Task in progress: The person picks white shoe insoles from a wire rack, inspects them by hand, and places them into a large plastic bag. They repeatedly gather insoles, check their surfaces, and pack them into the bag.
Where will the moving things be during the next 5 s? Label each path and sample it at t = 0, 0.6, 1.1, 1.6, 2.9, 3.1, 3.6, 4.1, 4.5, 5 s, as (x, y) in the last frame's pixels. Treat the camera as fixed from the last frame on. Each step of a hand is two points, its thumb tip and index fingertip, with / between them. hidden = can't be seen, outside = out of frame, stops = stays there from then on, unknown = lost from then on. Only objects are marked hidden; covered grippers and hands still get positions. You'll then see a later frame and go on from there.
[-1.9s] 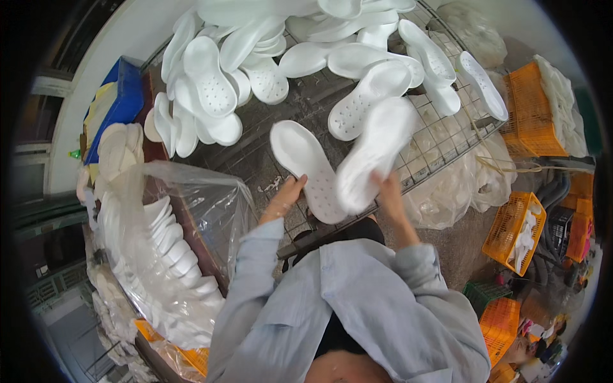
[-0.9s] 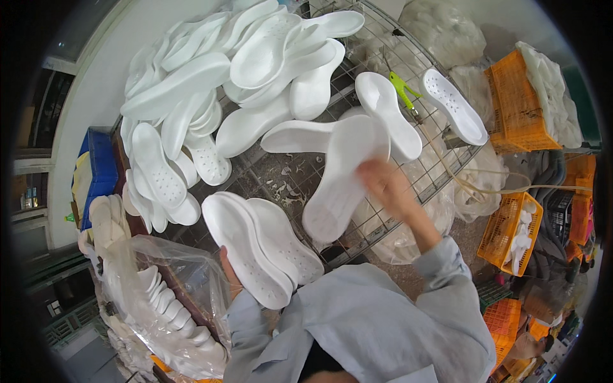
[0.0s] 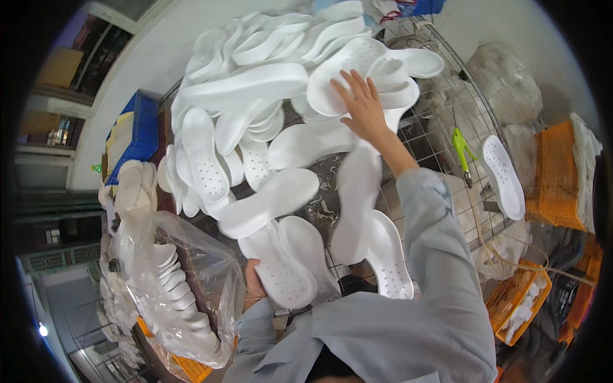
stack of white insoles: (278, 263) (269, 252) (190, 297) stops
white insole: (278, 265) (268, 252) hidden hidden hidden hidden hidden hidden hidden hidden
white insole: (345, 77) (268, 146) (281, 216) (273, 244) (263, 293) (266, 293) (258, 297) (258, 296) (254, 298) (249, 302)
left hand: (259, 258)/(273, 246) (265, 261)/(265, 250) (231, 251)/(222, 240) (225, 277)/(220, 276) (231, 307)/(222, 294) (234, 309)/(225, 293) (230, 308)/(223, 291) (235, 323)/(217, 304) (230, 321)/(215, 299) (229, 325)/(218, 301)
right hand: (348, 110)/(338, 86) (273, 146)/(264, 124) (254, 242)/(245, 269) (257, 270)/(247, 281) (258, 301)/(248, 302) (263, 303)/(248, 300) (265, 310)/(259, 310) (254, 299)/(251, 300) (244, 303)/(239, 301) (250, 298)/(245, 295)

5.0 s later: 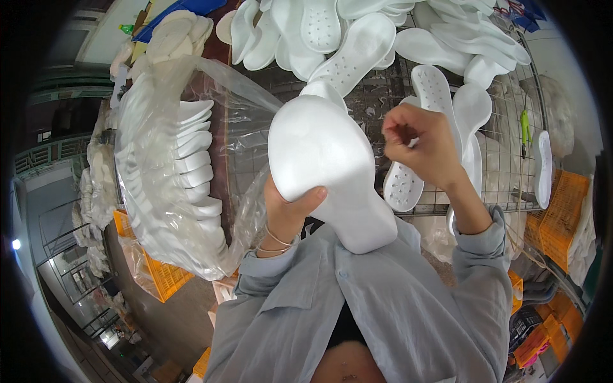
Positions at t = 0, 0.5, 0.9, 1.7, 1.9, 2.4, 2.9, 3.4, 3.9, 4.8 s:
stack of white insoles: (323, 91) (323, 91) (323, 91) (323, 91) (323, 91) (323, 91) (323, 91) (323, 91) (329, 140) (272, 136)
white insole: (354, 55) (354, 55) (354, 55) (354, 55) (354, 55) (354, 55) (354, 55) (354, 55) (357, 55) (285, 150)
white insole: (330, 172) (328, 175) (328, 177) (364, 159) (363, 159) (350, 147) (371, 175) (372, 175) (467, 89) (467, 89)
left hand: (322, 187)/(307, 152) (320, 191)/(298, 153) (319, 189)/(303, 160) (345, 143)/(344, 136) (343, 145)/(340, 137) (329, 160)/(323, 153) (316, 155)/(312, 153) (344, 160)/(337, 157) (338, 144)/(331, 140) (277, 154)/(284, 150)
right hand: (389, 144)/(390, 135) (361, 170)/(364, 153) (358, 176)/(366, 164) (354, 173)/(370, 151) (353, 175)/(365, 150) (362, 177)/(354, 147) (365, 196)/(374, 173) (361, 187)/(372, 168) (349, 73)/(361, 85) (293, 113)/(305, 76)

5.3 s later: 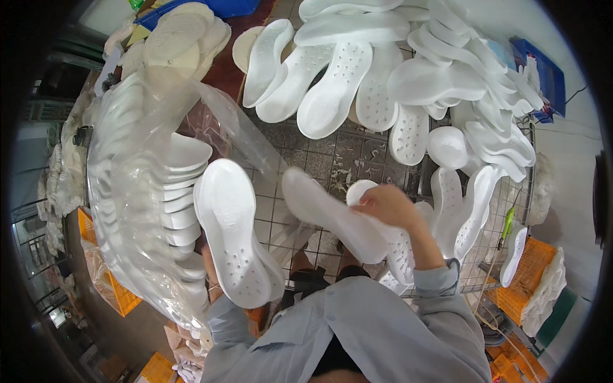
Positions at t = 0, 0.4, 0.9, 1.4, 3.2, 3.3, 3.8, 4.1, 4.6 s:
stack of white insoles: (235, 233) (284, 195) (223, 220) (289, 230) (243, 245) (243, 241) (258, 226) (256, 230) (247, 244)
white insole: (334, 89) (330, 77) (381, 137) (290, 230) hidden hidden hidden hidden hidden
white insole: hidden (297, 193) (297, 199) (295, 226) hidden hidden hidden hidden hidden
white insole: (293, 84) (293, 84) (293, 84) (293, 84) (254, 247) (253, 244) (264, 231) (264, 235) hidden
white insole: hidden hidden hidden hidden (349, 32) (351, 31) (313, 98) stops
white insole: hidden hidden hidden hidden (350, 1) (350, 1) (349, 7) (316, 18) (277, 223)
left hand: (224, 239)/(211, 223) (296, 222)/(238, 209) (220, 231)/(210, 213) (290, 230)/(297, 217) (246, 249)/(243, 234) (246, 247)/(244, 233) (254, 237)/(254, 223) (255, 240)/(253, 225) (250, 245)/(217, 218)
right hand: (354, 209)/(362, 188) (328, 122)/(313, 97) (430, 78)/(407, 73) (334, 150)/(348, 118) (330, 58)/(326, 34) (353, 39)/(344, 20) (370, 21)/(360, 5) (335, 20)/(331, 16) (295, 220)/(291, 216)

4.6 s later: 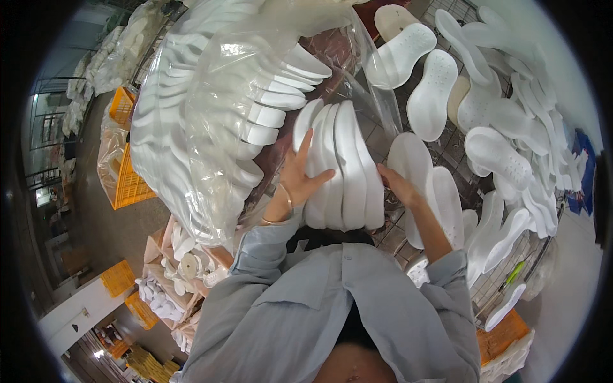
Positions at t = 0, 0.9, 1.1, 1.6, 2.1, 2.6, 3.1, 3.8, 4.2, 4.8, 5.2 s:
stack of white insoles: (338, 168) (370, 152) (415, 87) (392, 87) (306, 41) (310, 34) (315, 49) (296, 31) (294, 36) (317, 34) (317, 34)
white insole: (362, 165) (366, 153) hidden hidden hidden hidden hidden hidden hidden hidden hidden
large clear plastic bag: (244, 110) (244, 110) (250, 108) (239, 97) (233, 86) (219, 57) (233, 86) (241, 76) (242, 83) (251, 101) (251, 101)
left hand: (326, 174)/(302, 135) (277, 134)/(254, 103) (253, 91)/(206, 72) (233, 29)/(240, 31) outside (285, 46)/(285, 18) (242, 6)/(226, 2) (331, 28)/(337, 5) (342, 47)/(346, 13) (183, 61)/(164, 43) (319, 147)/(323, 114)
right hand: (374, 172)/(368, 168) (379, 122)/(404, 102) (454, 57)/(423, 47) (435, 49)/(395, 33) outside outside/(288, 1) outside/(306, 3) (294, 48)/(289, 20) (295, 21)/outside (323, 134)/(320, 114) (403, 90)/(399, 77)

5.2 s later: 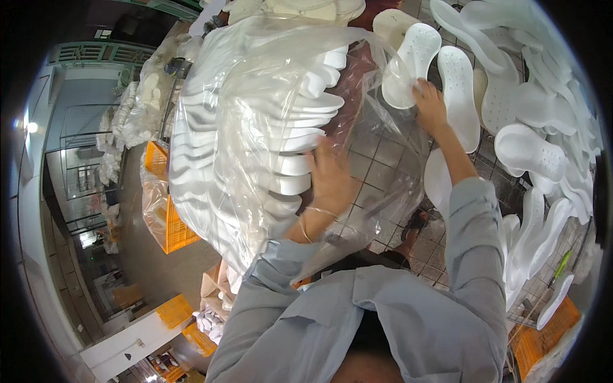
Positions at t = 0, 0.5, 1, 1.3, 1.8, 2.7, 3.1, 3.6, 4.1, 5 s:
white insole: (438, 182) (438, 182) (438, 182) (438, 182) (438, 214) (424, 235) (420, 229) (455, 221) (373, 240) (361, 253)
white insole: (411, 65) (413, 65) (440, 46) (455, 208) (393, 210) (426, 232) (419, 216) (399, 229) (354, 277) (343, 286)
large clear plastic bag: (283, 144) (279, 151) (281, 156) (286, 160) stops
left hand: (352, 182)/(349, 150) (418, 235)/(421, 213) (403, 239)/(407, 214) (400, 178)/(406, 126) (385, 194)/(385, 187) (431, 265)/(413, 220) (427, 250)/(414, 208) (394, 196)/(409, 198) (369, 231)/(392, 241) (362, 251)/(384, 269)
right hand: (424, 101)/(416, 89) (416, 87)/(424, 88) (443, 42)/(454, 35) (470, 195)/(471, 169) (446, 233)/(446, 219) (459, 248)/(462, 246) (489, 225)/(495, 222) (458, 252)/(443, 238) (417, 315)/(418, 312) (400, 323)/(402, 322)

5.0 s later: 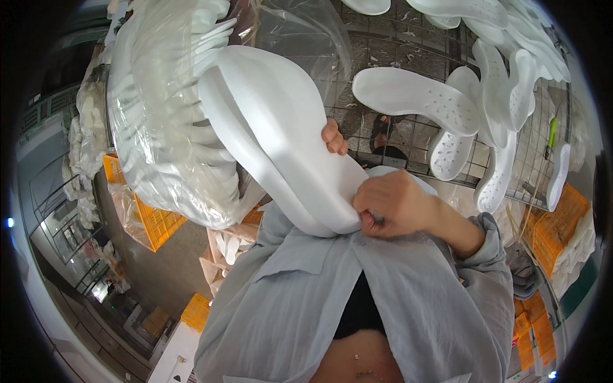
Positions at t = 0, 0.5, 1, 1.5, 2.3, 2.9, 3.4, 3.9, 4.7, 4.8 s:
white insole: (416, 99) (416, 99) (416, 99) (439, 73) (362, 78) (344, 71) (396, 92) (407, 88) (435, 77) (435, 77)
white insole: (287, 136) (316, 120) (330, 117) (320, 78) (358, 82) (340, 75) (377, 80) (386, 76) (412, 64) (412, 64)
white insole: (259, 163) (282, 142) (298, 137) (321, 78) (361, 80) (343, 73) (353, 70) (388, 45) stops
white insole: (454, 134) (454, 134) (454, 134) (454, 134) (460, 98) (453, 90) (435, 96) (421, 113) (409, 104) (410, 107)
left hand: (279, 126)/(314, 137) (295, 127)/(324, 117) (297, 127)/(315, 120) (312, 77)/(318, 75) (330, 55)/(371, 63) (308, 62)/(352, 66) (384, 103)/(365, 63) (378, 54)/(395, 61) (404, 100)/(394, 104) (406, 102)/(395, 106)
right hand: (369, 205)/(369, 201) (377, 167)/(362, 153) (391, 166)/(384, 146) (463, 78)/(416, 71) (485, 129)/(436, 99) (482, 120)/(425, 92) (429, 119)/(429, 107) (427, 150)/(401, 132) (412, 139)/(415, 129) (410, 141)/(415, 130)

